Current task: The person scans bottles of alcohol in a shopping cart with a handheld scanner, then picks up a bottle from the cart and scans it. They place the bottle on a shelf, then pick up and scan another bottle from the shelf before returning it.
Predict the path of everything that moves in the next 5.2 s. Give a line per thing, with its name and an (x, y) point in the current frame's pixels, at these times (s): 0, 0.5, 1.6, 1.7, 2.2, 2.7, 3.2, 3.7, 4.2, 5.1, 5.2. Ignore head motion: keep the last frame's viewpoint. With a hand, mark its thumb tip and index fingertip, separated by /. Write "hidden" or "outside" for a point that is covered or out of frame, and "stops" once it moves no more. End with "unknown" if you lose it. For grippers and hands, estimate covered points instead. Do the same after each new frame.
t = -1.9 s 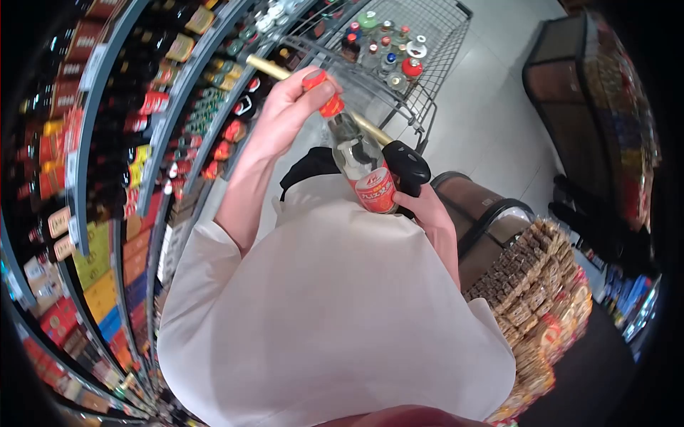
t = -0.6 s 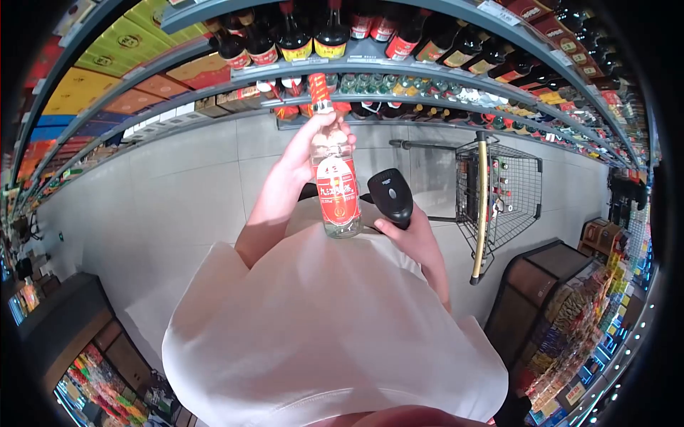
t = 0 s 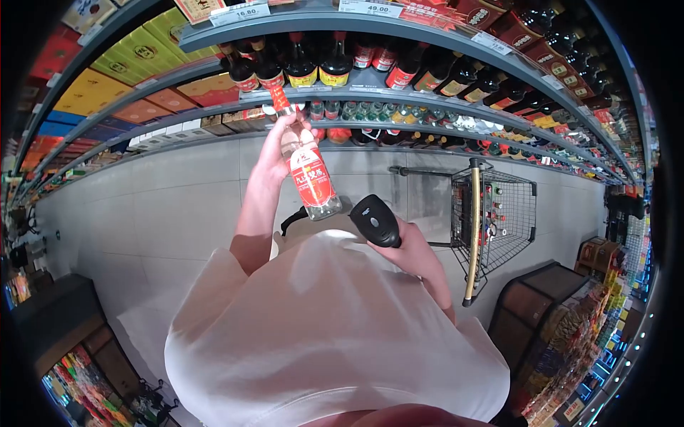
clear liquor bottle with red label and red cap: (305, 160) (313, 188) (395, 276) (398, 282) (401, 293) (441, 313) (421, 291) (401, 254) (412, 257) (529, 348) (532, 349)
black handheld barcode scanner: (375, 221) (362, 224) (420, 325) (428, 325) (457, 304) (473, 316) (448, 326) (427, 338) (439, 334) (507, 307) (512, 309)
left hand: (293, 114)/(301, 120) (310, 147)/(316, 153) (406, 251)/(405, 253) (411, 255)/(410, 258) (414, 266)/(413, 268) (459, 278)/(462, 282) (432, 246)/(441, 256) (403, 206)/(414, 221) (419, 220)/(427, 229) (527, 353)/(532, 346) (531, 353)/(535, 345)
right hand: (372, 244)/(375, 223) (353, 245)/(359, 226) (415, 342)/(419, 323) (423, 341)/(426, 324) (447, 318)/(449, 309) (458, 324)/(457, 320) (433, 339)/(436, 332) (425, 349)/(425, 333) (433, 340)/(434, 330) (502, 322)/(499, 315) (506, 322)/(505, 316)

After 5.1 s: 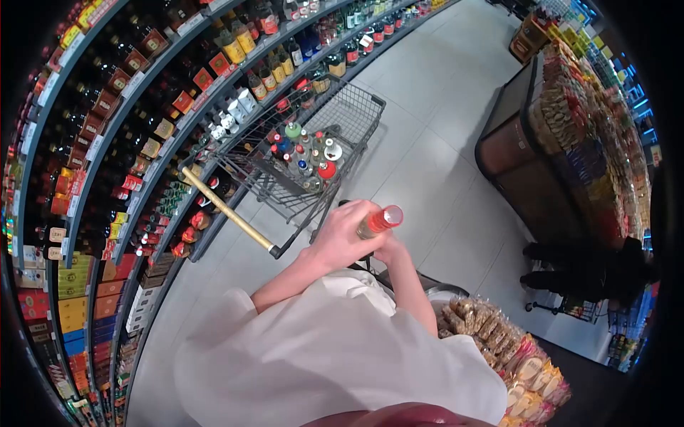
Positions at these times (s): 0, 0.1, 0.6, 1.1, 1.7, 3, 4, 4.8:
clear liquor bottle with red label and red cap: (376, 223) (399, 216) (427, 130) (449, 97) (479, 58) (291, 20) (259, 17) (261, 23)
black handheld barcode scanner: (345, 205) (364, 197) (426, 172) (457, 106) (479, 63) outside (267, 2) (269, 1)
left hand: (386, 232)/(378, 215) (409, 221)/(400, 204) (436, 127)/(429, 118) (458, 92)/(446, 81) (486, 52)/(479, 45) (296, 12)/(285, 12) (263, 11)/(255, 11) (262, 15)/(262, 24)
right hand: (358, 225)/(351, 222) (376, 216)/(369, 211) (426, 143)/(416, 147) (452, 108)/(445, 109) (475, 63)/(468, 65) outside (271, 1)/(264, 0) (273, 1)/(269, 4)

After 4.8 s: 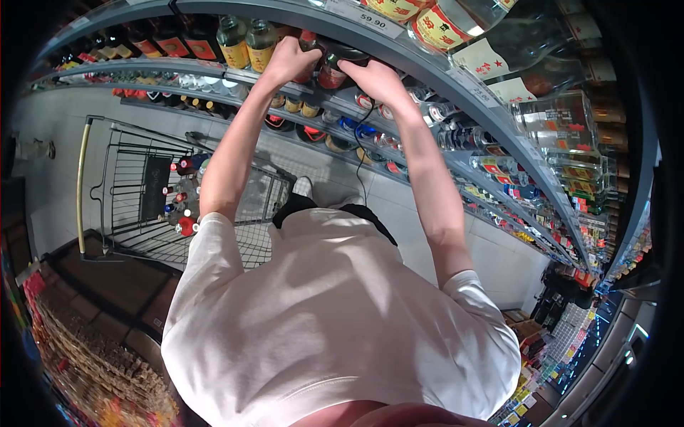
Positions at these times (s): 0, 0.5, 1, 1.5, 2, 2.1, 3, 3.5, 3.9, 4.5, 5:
black handheld barcode scanner: (346, 53) (344, 53) (341, 55) (352, 161) (404, 294) (403, 305) (342, 295) (245, 299) (219, 255) (223, 239) (224, 238)
left hand: (317, 54)/(298, 65) (319, 52)/(302, 51) (320, 51)/(299, 38) (302, 102)/(286, 83) (311, 255)/(303, 247) (316, 267)/(308, 259) (247, 318)/(243, 312) (213, 336)/(211, 333) (209, 338)/(209, 336) (90, 280)/(88, 276) (87, 249)/(80, 245)
right hand: (338, 65)/(345, 55) (341, 67)/(349, 56) (338, 73)/(342, 66) (355, 180)/(353, 158) (398, 299)/(402, 302) (397, 307)/(400, 309) (342, 298)/(348, 295) (262, 298)/(267, 294) (230, 247)/(234, 252) (231, 246)/(238, 248) (229, 247)/(236, 242)

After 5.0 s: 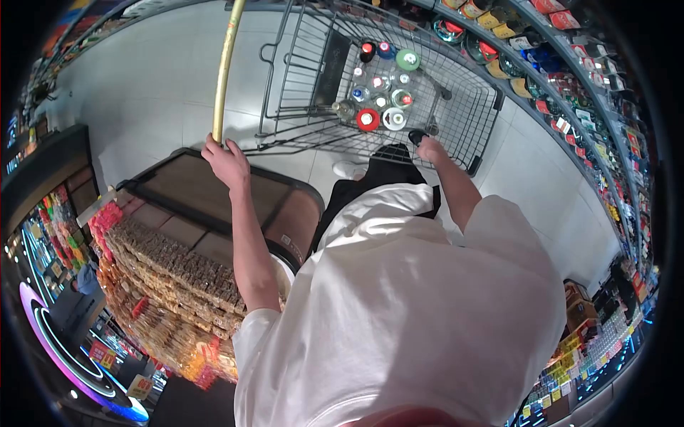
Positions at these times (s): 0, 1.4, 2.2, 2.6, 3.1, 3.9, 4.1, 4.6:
left hand: (228, 138)/(210, 135) (228, 148)/(207, 131) (225, 93)/(210, 84) (232, 83)/(222, 82) stops
right hand: (418, 149)/(423, 145) (399, 154)/(415, 153) (409, 141)/(415, 138) (415, 140)/(417, 138) (405, 142)/(411, 139) (403, 111)/(411, 106) (394, 104)/(404, 100) (397, 94)/(409, 89)

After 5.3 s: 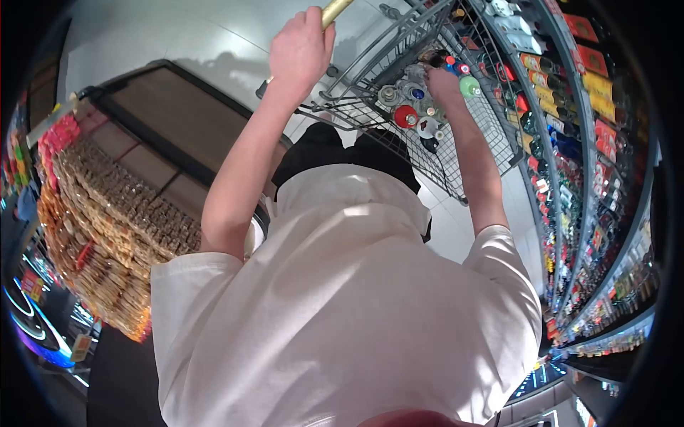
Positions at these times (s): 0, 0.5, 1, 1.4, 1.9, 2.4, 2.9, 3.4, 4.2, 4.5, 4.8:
wire shopping cart with gold handle: (430, 98) (394, 99) (393, 100) (392, 100) (388, 98) (392, 98) (403, 103) (436, 102) (448, 108) (447, 105) (459, 101)
right hand: (426, 77)/(429, 72) (428, 76)/(440, 76) (434, 73)/(448, 83) (433, 70)/(445, 83) (429, 79)/(446, 85) (436, 101)/(441, 89) (438, 101)/(444, 92) (441, 101)/(447, 95) (438, 101)/(445, 96) (436, 104)/(448, 93) (443, 120)/(463, 110)

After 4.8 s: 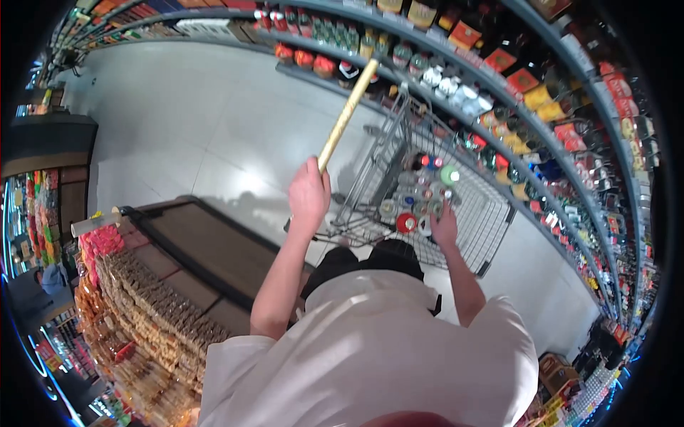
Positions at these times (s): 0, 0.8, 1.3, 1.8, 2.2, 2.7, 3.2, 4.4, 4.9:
wire shopping cart with gold handle: (427, 194) (419, 200) (409, 193) (418, 177) (422, 167) (406, 157) (403, 156) (394, 148) (381, 150)
left hand: (323, 172)/(316, 164) (322, 169)/(313, 160) (309, 160)/(301, 152) (312, 138)/(304, 130) (317, 127)/(310, 117) (317, 136)/(323, 131) (316, 139)/(324, 135) (301, 134)/(306, 140) (290, 123)/(302, 127)
right hand: (432, 213)/(446, 197) (431, 258)/(442, 258) (420, 252)/(428, 253) (421, 243)/(424, 245) (421, 240)/(425, 241) (390, 221)/(404, 242) (371, 219)/(366, 221) (357, 209)/(353, 213) (343, 196)/(336, 202)

